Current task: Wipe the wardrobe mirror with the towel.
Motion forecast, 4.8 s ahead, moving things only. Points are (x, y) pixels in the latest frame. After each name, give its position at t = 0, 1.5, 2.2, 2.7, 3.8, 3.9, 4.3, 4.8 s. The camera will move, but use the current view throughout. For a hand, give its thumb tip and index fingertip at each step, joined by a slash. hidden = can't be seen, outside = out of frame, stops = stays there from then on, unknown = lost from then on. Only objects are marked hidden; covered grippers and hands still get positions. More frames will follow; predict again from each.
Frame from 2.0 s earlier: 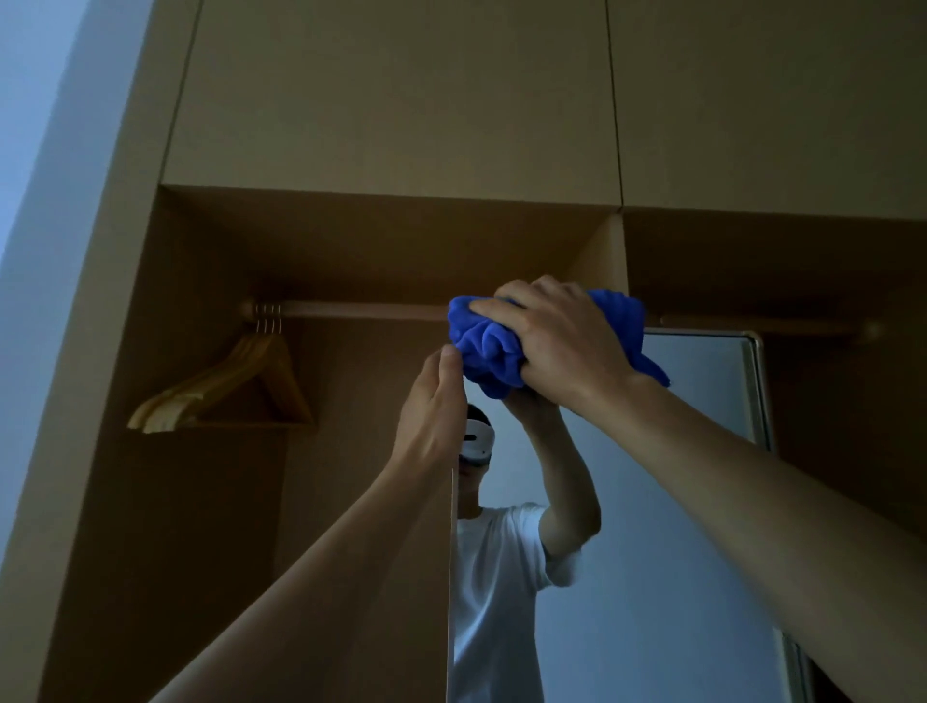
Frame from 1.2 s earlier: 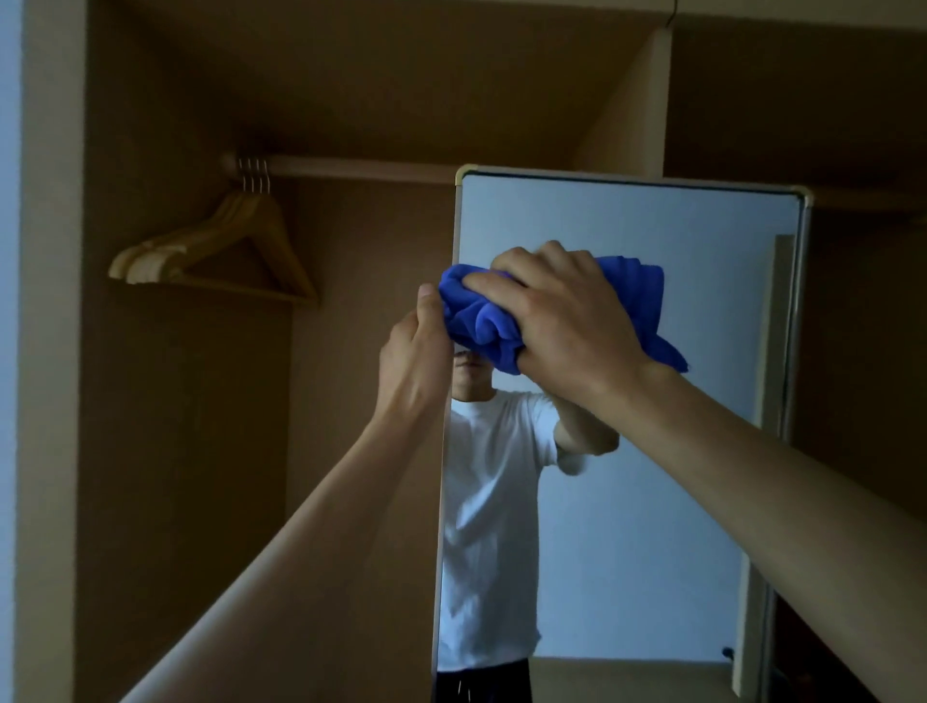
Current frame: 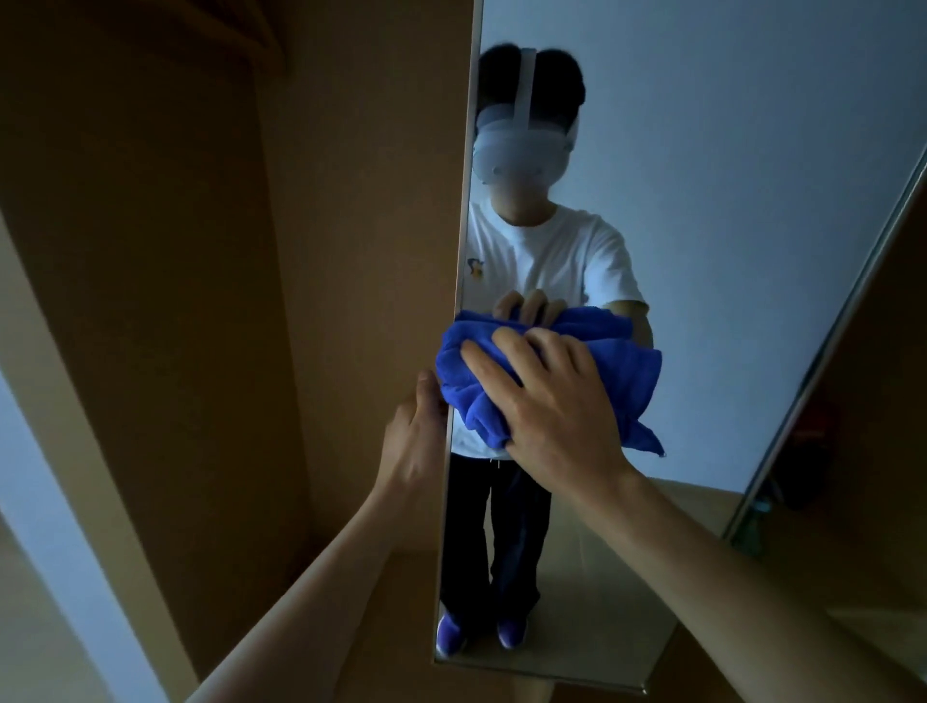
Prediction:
blue towel: (547, 380) (496, 666) (519, 699) (548, 638) (731, 228) (756, 171) outside outside
left hand: (420, 364)/(473, 409) (420, 595)/(446, 603) (426, 589)/(451, 595) (440, 548)/(455, 550) (714, 238)/(649, 137) (769, 190)/(676, 59) outside outside
right hand: (495, 389)/(480, 338) (460, 673)/(450, 639) outside/(473, 667) (513, 656)/(498, 598) (728, 203)/(659, 206) (739, 163)/(678, 125) outside outside

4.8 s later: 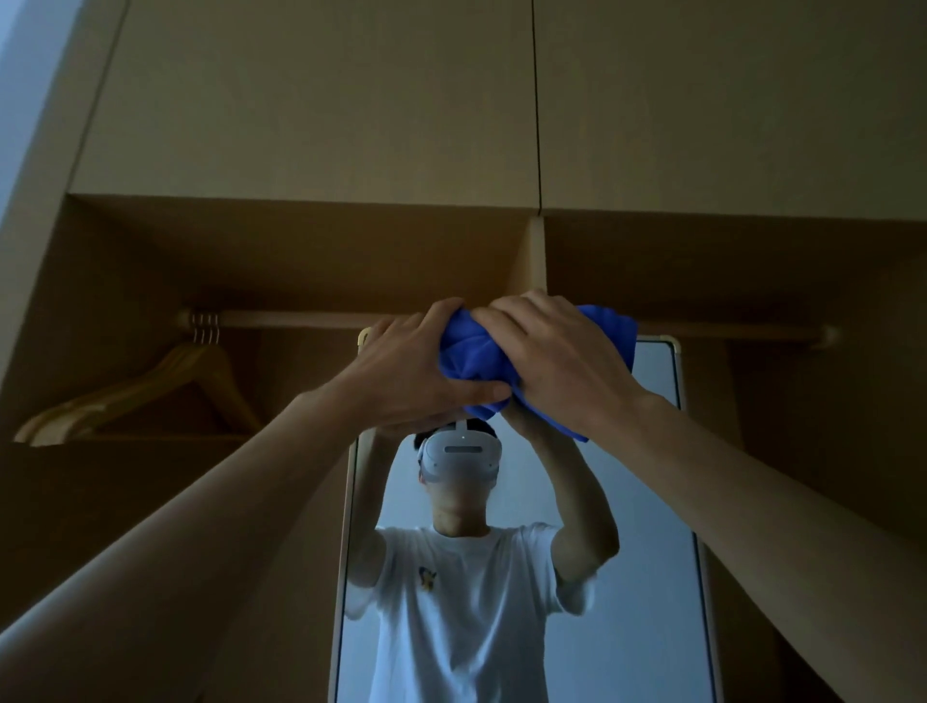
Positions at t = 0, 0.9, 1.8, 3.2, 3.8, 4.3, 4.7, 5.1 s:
blue towel: (521, 355) (539, 419) (554, 670) outside outside outside outside outside
left hand: (507, 388)/(462, 302) (507, 470)/(470, 388) outside/(467, 612) outside outside outside outside outside
right hand: (504, 363)/(486, 317) (503, 442)/(486, 393) (523, 680)/(492, 615) outside outside outside outside outside

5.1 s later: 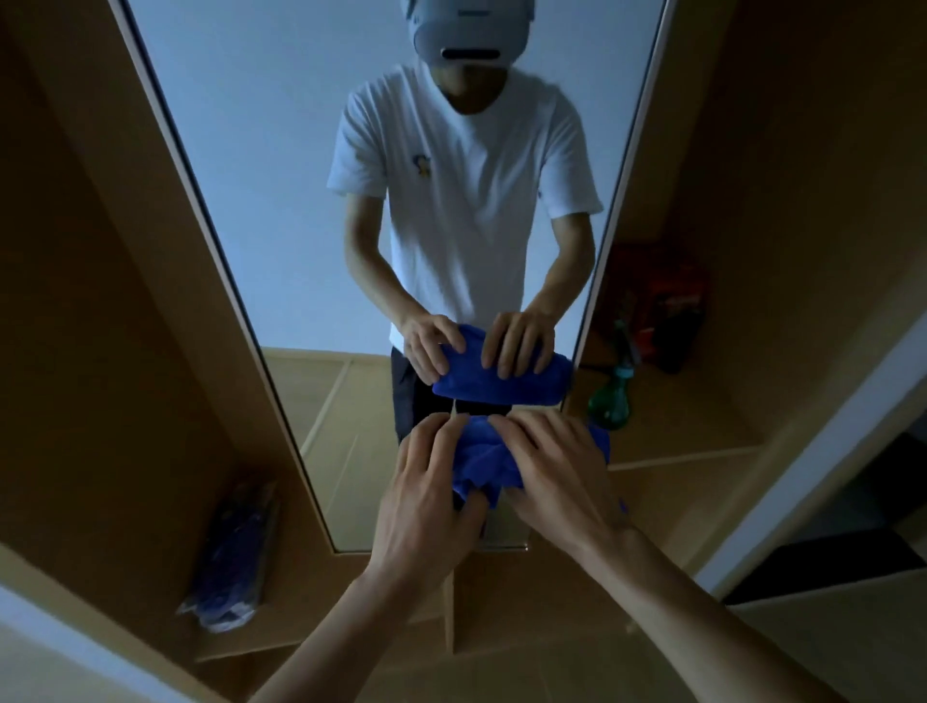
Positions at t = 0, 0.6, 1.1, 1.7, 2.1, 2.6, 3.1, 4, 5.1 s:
blue towel: (519, 454) (572, 261) outside outside outside outside outside (546, 272) (512, 484)
left hand: (483, 486)/(465, 415) (543, 323)/(503, 212) (530, 40)/outside outside outside outside outside (497, 302)/(484, 243) (473, 505)/(472, 473)
right hand: (508, 479)/(498, 422) (561, 274)/(546, 206) outside unknown

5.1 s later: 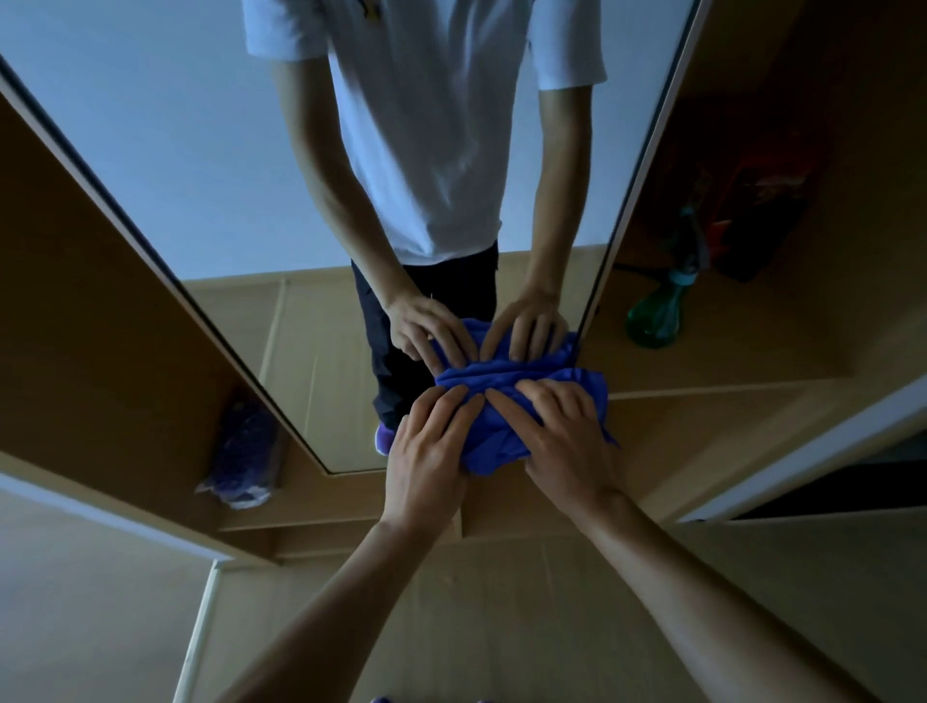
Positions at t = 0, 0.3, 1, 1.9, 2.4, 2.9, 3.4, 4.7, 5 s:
blue towel: (516, 416) (513, 450) (512, 483) (501, 456) (490, 320) hidden hidden hidden hidden
left hand: (466, 437)/(468, 399) (466, 466)/(471, 437) (467, 503)/(477, 466) (463, 478)/(477, 428) (445, 362)/(450, 258) unknown
right hand: (523, 423)/(500, 385) (518, 455)/(494, 426) (508, 492)/(497, 465) (493, 478)/(490, 427) (513, 345)/(486, 261) unknown

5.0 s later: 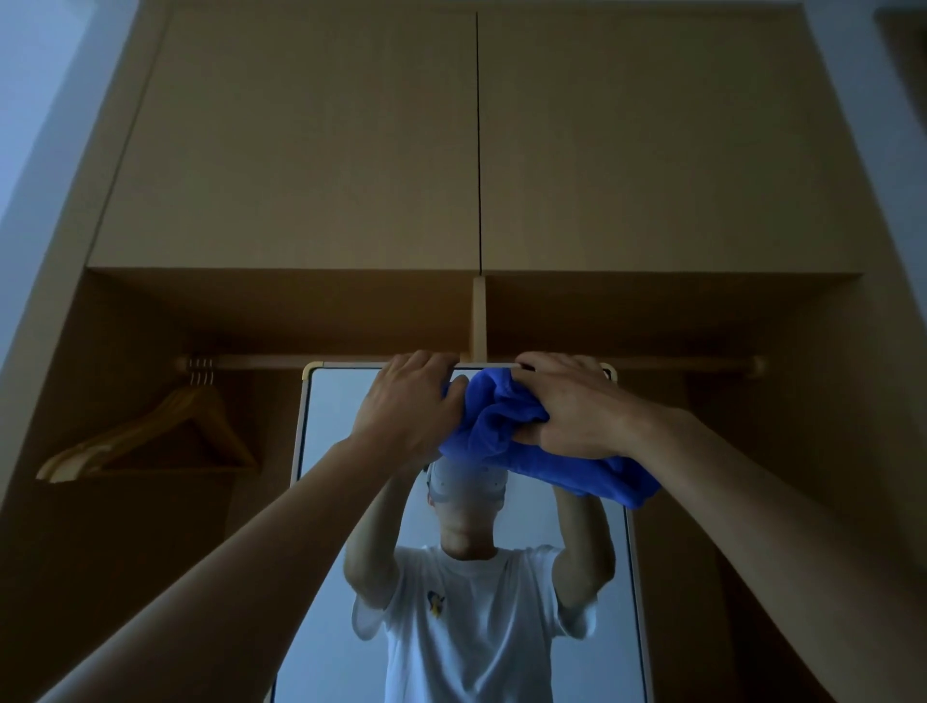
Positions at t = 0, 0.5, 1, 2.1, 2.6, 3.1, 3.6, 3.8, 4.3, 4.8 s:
blue towel: (530, 432) (551, 400) (605, 367) (567, 388) (534, 387) (425, 385) (530, 388) (495, 388) (364, 383) (443, 383)
left hand: (459, 374)/(455, 363) (458, 378)/(462, 373) (417, 383)/(427, 360) (407, 377)/(421, 356) (368, 373)/(377, 349) (358, 370)/(362, 355) (356, 372)/(356, 347) (346, 371)/(348, 344) (336, 386)/(335, 358) (327, 405)/(319, 347)
right hand: (502, 425)/(492, 381) (537, 384)/(545, 364) (595, 332)/(604, 324) (558, 347)/(570, 337) (526, 349)/(536, 339) (413, 348)/(422, 330) (521, 348)/(528, 345) (482, 349)/(491, 342) (355, 347)/(363, 337) (436, 348)/(446, 350)

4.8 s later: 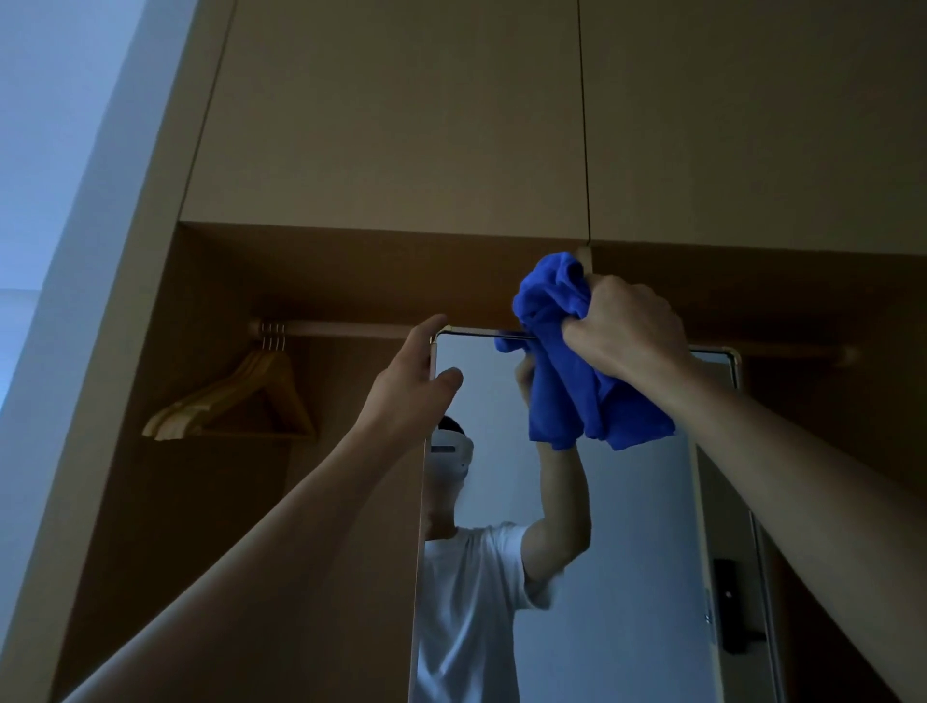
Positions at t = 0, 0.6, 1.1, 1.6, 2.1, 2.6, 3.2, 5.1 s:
blue towel: (577, 355) (467, 347) (437, 391) (430, 496) (436, 389) (430, 550) (439, 420) outside
left hand: (458, 374)/(446, 312) (443, 407)/(436, 389) (433, 508)/(438, 494) (431, 602)/(430, 580) (427, 615)/(427, 595) (429, 632)/(427, 624) (428, 639)/(426, 615) outside
right hand: (570, 318)/(581, 321) (452, 312)/(455, 306) (430, 389)/(409, 355) (427, 505)/(407, 472) (435, 385)/(415, 354) (428, 577)/(407, 526) (437, 425)/(413, 381) outside

